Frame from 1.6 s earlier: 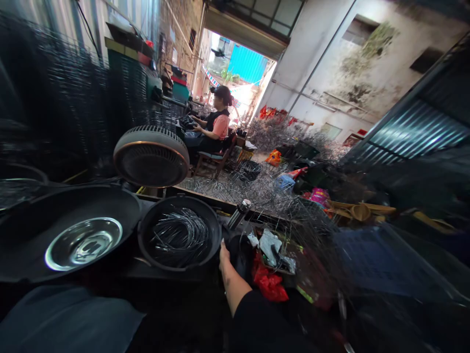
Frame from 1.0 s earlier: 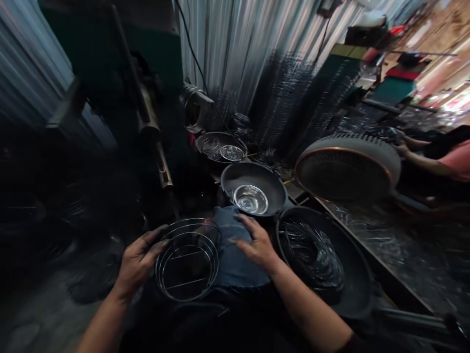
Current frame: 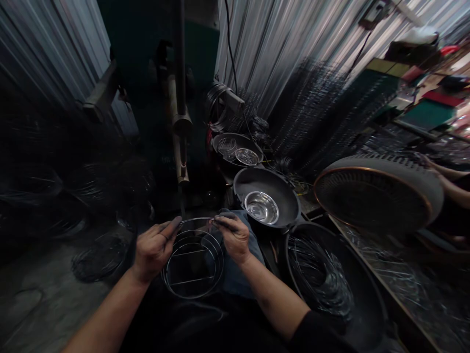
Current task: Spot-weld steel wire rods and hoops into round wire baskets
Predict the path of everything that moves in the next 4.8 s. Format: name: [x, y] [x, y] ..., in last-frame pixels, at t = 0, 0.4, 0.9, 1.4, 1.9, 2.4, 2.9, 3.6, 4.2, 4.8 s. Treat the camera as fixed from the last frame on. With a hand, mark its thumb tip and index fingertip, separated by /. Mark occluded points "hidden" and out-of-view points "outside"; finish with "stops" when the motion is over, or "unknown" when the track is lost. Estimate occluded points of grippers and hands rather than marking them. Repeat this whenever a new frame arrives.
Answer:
round steel wire basket: [193, 259] [193, 258] [193, 257] [190, 245] [190, 235] [190, 232] [191, 230] [191, 228] stops
left hand: [177, 231]/[183, 217] [174, 231]/[181, 216] [173, 225]/[181, 211] [168, 187]/[173, 188] [169, 175]/[172, 173] stops
right hand: [216, 223]/[214, 220] [216, 221]/[213, 219] [216, 216]/[210, 216] [202, 183]/[198, 182] [200, 173]/[196, 171] [200, 172]/[197, 169] stops

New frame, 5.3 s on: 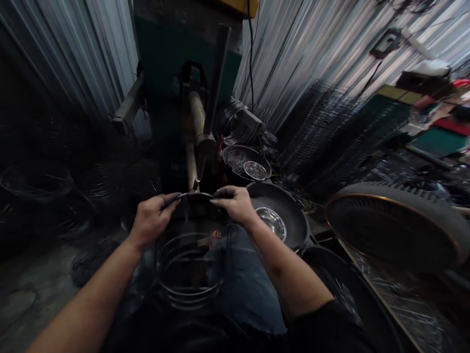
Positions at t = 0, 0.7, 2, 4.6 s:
round steel wire basket: [191, 255] [197, 258] [193, 268] hidden
left hand: [179, 201]/[181, 194] [181, 230]/[185, 219] [179, 239]/[182, 229] unknown
right hand: [211, 202]/[212, 198] [214, 235]/[214, 233] [213, 251]/[207, 249] unknown

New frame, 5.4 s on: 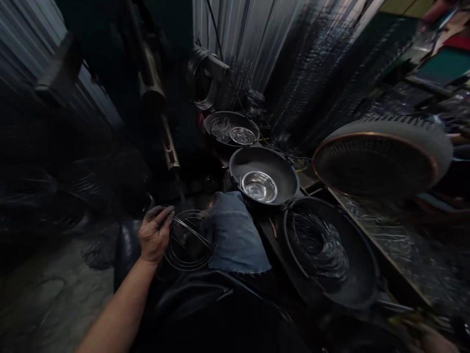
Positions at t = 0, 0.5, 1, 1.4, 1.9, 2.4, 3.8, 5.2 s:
round steel wire basket: [189, 239] [180, 245] [179, 241] [176, 240] [179, 239] [180, 240] [175, 236] [179, 236]
yellow and gray handled pliers: hidden [238, 232] [210, 229] [207, 226] [207, 231] [212, 223] [205, 223] [258, 190]
left hand: [172, 214]/[172, 207] [167, 225]/[168, 216] [167, 223]/[168, 215] [166, 225]/[167, 215] [166, 228]/[167, 217] [167, 226]/[168, 215] [162, 228]/[163, 214] [156, 222]/[155, 211]

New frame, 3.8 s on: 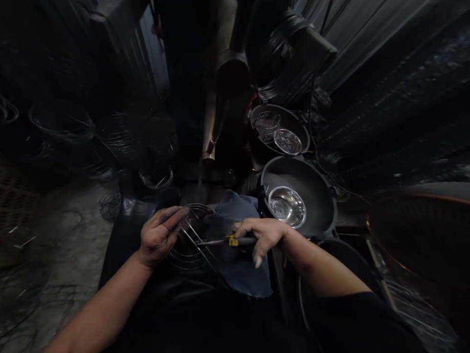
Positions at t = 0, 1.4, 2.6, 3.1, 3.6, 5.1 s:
round steel wire basket: [192, 238] [198, 244] [204, 220] [204, 226] [205, 222] [212, 230]
yellow and gray handled pliers: [231, 241] [290, 213] [290, 213] [290, 213] [290, 213] hidden
left hand: [180, 221]/[188, 210] [179, 220]/[181, 205] [183, 180]/[191, 165] [192, 148]/[195, 144] [193, 145]/[196, 141] [191, 147]/[199, 144]
right hand: [260, 272]/[242, 252] [227, 218]/[224, 211] [234, 176]/[224, 175] [232, 152]/[226, 151] [232, 149]/[226, 148] [231, 151]/[226, 146]

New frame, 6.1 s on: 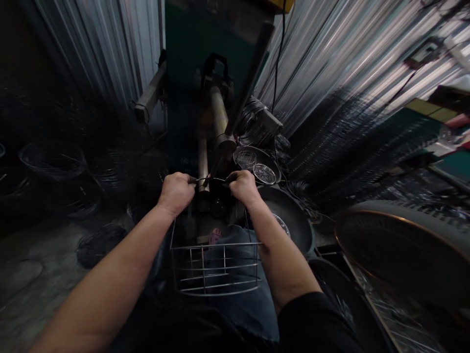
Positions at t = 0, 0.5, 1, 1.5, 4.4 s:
round steel wire basket: [216, 247] [217, 246] [216, 247] [212, 248] [203, 244]
left hand: [194, 183]/[198, 182] [195, 184]/[199, 181] [196, 183]/[199, 180] [193, 182]/[196, 179] [197, 251]/[186, 239]
right hand: [228, 185]/[223, 180] [227, 186]/[224, 181] [226, 185]/[225, 182] [224, 185]/[222, 180] [286, 222]/[283, 223]

